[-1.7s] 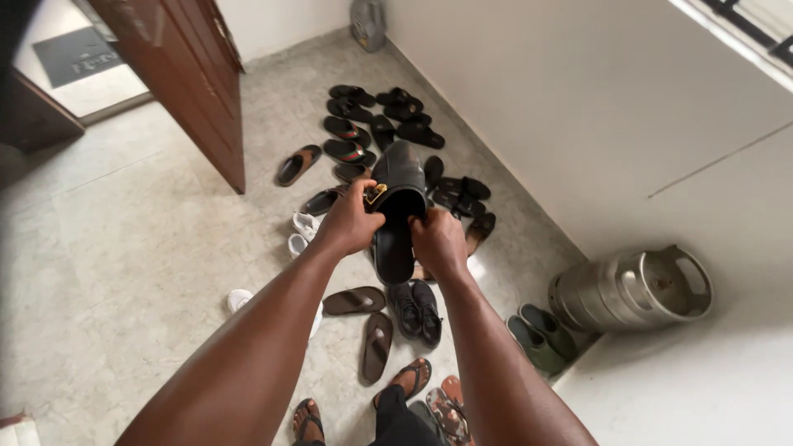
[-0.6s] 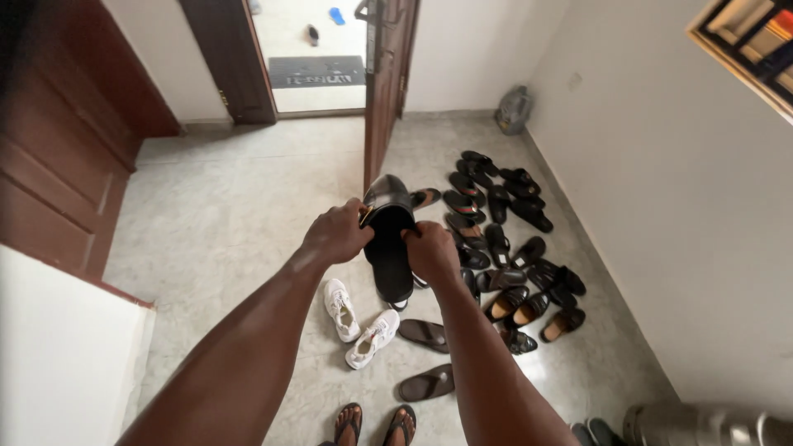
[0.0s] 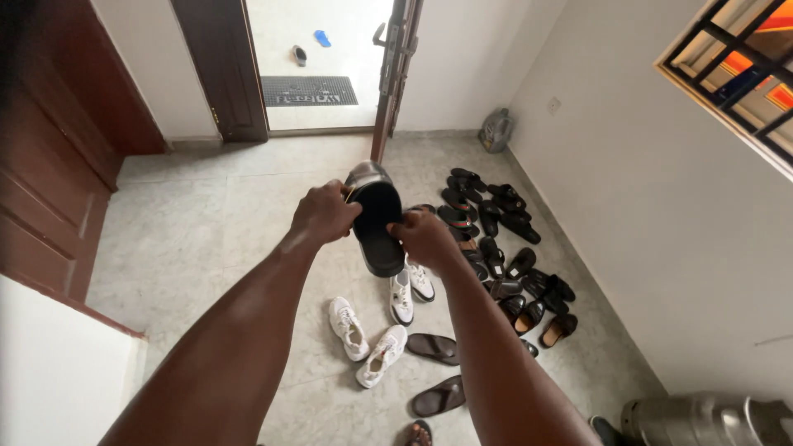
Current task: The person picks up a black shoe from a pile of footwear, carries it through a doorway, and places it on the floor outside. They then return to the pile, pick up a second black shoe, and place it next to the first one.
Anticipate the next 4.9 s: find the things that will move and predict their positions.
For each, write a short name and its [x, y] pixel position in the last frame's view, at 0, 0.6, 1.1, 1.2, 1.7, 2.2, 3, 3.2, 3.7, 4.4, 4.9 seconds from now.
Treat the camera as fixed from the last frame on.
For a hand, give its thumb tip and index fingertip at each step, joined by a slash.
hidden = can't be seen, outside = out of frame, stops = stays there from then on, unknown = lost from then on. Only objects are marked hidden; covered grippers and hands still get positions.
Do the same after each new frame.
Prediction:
black leather mule with small gold ornament: [375, 218] [298, 185] [296, 161] [298, 157] [298, 146] [275, 128] [265, 93] [264, 80] [289, 40] [300, 9] [302, 7]
left hand: [356, 207]/[348, 198] [273, 169]/[273, 166] [274, 146]/[274, 141] [276, 142]/[276, 135] [276, 143]/[274, 127] [254, 125]/[254, 119] [246, 90]/[251, 94] [239, 73]/[247, 76] [267, 37]/[270, 39] outside/[287, 3] outside
right hand: [390, 227]/[393, 231] [314, 183]/[327, 189] [313, 157]/[325, 165] [315, 153]/[326, 160] [302, 159]/[310, 165] [284, 139]/[286, 144] [280, 97]/[276, 110] [284, 88]/[280, 96] [299, 40]/[300, 52] [310, 8]/[312, 18] [312, 6]/[314, 17]

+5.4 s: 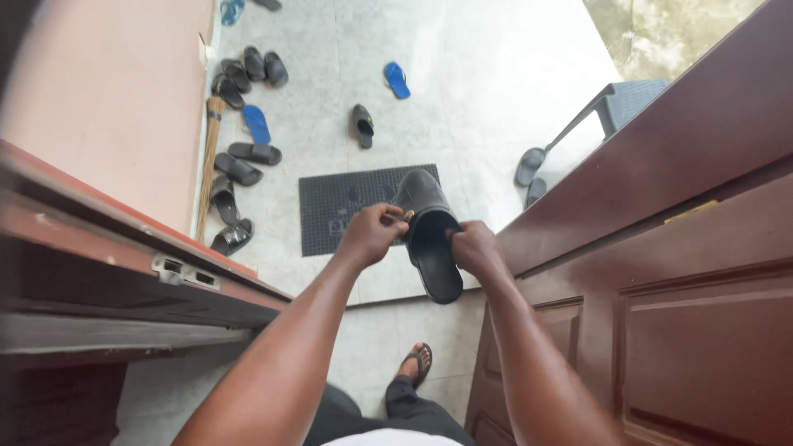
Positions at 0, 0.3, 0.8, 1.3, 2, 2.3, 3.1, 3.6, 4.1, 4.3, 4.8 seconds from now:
black leather mule with small gold ornament: [429, 233] [439, 178] [437, 72] [433, 31] outside outside [332, 35] [323, 41] [324, 47] [325, 45] outside
left hand: [402, 226]/[398, 213] [405, 177]/[407, 172] [416, 94]/[408, 97] [421, 68]/[408, 65] [355, 79]/[346, 74] [345, 81]/[335, 76] [326, 108]/[317, 100] [316, 106]/[310, 96] [319, 113]/[310, 103] [320, 113]/[309, 99] [317, 90]/[314, 80]
right hand: [447, 230]/[450, 243] [453, 188]/[456, 203] [450, 98]/[455, 113] [442, 65]/[450, 77] [415, 50]/[420, 70] [413, 60]/[416, 72] [379, 86]/[380, 93] [361, 95]/[361, 86] [353, 99]/[347, 85] [356, 98]/[349, 84] [384, 75]/[385, 78]

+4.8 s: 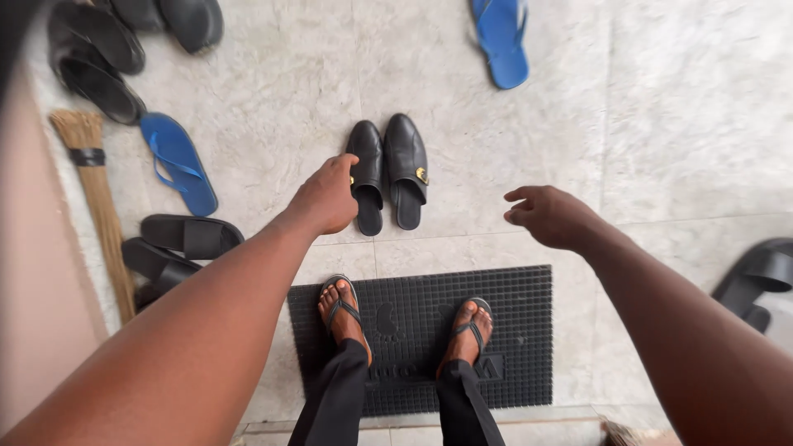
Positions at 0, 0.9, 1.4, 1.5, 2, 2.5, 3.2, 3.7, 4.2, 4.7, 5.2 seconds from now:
left hand: [340, 198]/[350, 157] [517, 314]/[547, 267] outside outside outside outside outside outside outside outside outside
right hand: [508, 214]/[510, 201] [761, 436]/[737, 408] outside outside outside outside outside outside outside outside outside

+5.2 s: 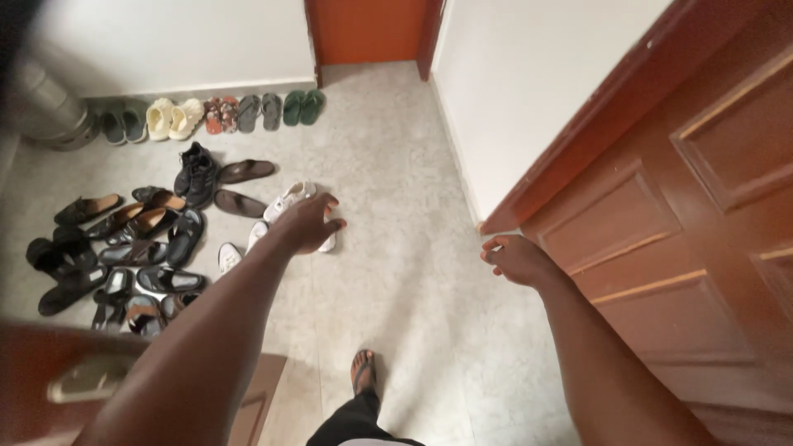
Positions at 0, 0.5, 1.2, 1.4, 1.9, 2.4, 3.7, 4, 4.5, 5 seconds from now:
left hand: [343, 223]/[334, 204] [324, 166]/[314, 153] [295, 97]/[281, 91] [279, 83]/[266, 77] [238, 50]/[226, 47] [178, 38]/[163, 37] [60, 1]/[44, 10] [29, 20]/[16, 31] outside outside
right hand: [484, 255]/[486, 254] [452, 163]/[456, 166] [412, 67]/[412, 73] [397, 47]/[399, 54] [343, 5]/[349, 11] outside outside outside outside outside

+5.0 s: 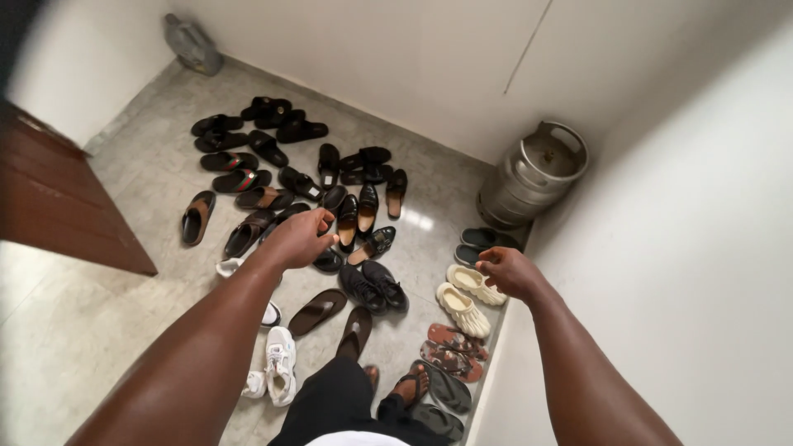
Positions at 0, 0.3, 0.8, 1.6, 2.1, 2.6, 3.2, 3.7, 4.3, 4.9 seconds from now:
black double-buckle mule with gold crest and tan insole: [395, 193] [395, 193] [395, 193] [395, 193] [395, 193] [395, 193] [406, 200] [410, 186] [372, 164] [342, 154]
left hand: [336, 237]/[328, 217] [323, 229]/[312, 212] [302, 180]/[292, 166] [276, 197]/[262, 191] [321, 196]/[308, 193] [349, 212]/[338, 210] [357, 231]/[345, 230] [355, 217]/[344, 215] [336, 154]/[337, 161] [283, 141]/[293, 149]
right hand: [478, 263]/[482, 257] [464, 243]/[468, 239] [445, 184]/[449, 182] [410, 156]/[412, 160] [413, 171]/[413, 177] [410, 194]/[409, 198] [416, 193]/[414, 195] [424, 188]/[426, 187] [389, 140]/[388, 137] [399, 139]/[392, 141]

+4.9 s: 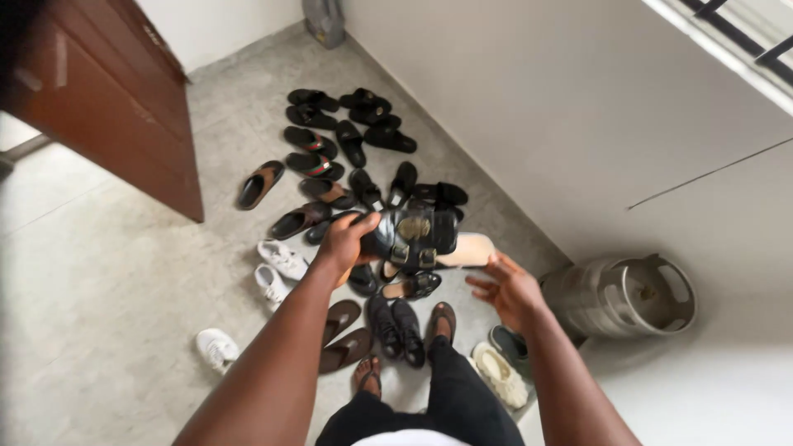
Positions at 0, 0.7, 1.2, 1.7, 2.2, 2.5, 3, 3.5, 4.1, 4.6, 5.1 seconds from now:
black double-buckle mule with gold crest and tan insole: [424, 240] [365, 222] [297, 325] [43, 367] outside outside outside outside outside outside outside
left hand: [374, 214]/[378, 219] [247, 171]/[280, 168] [149, 290]/[192, 275] outside outside outside outside outside outside outside outside
right hand: [492, 259]/[482, 250] [458, 204]/[451, 218] [411, 246]/[407, 269] [271, 254]/[268, 279] [93, 279]/[95, 296] [33, 261]/[41, 277] outside outside outside outside outside

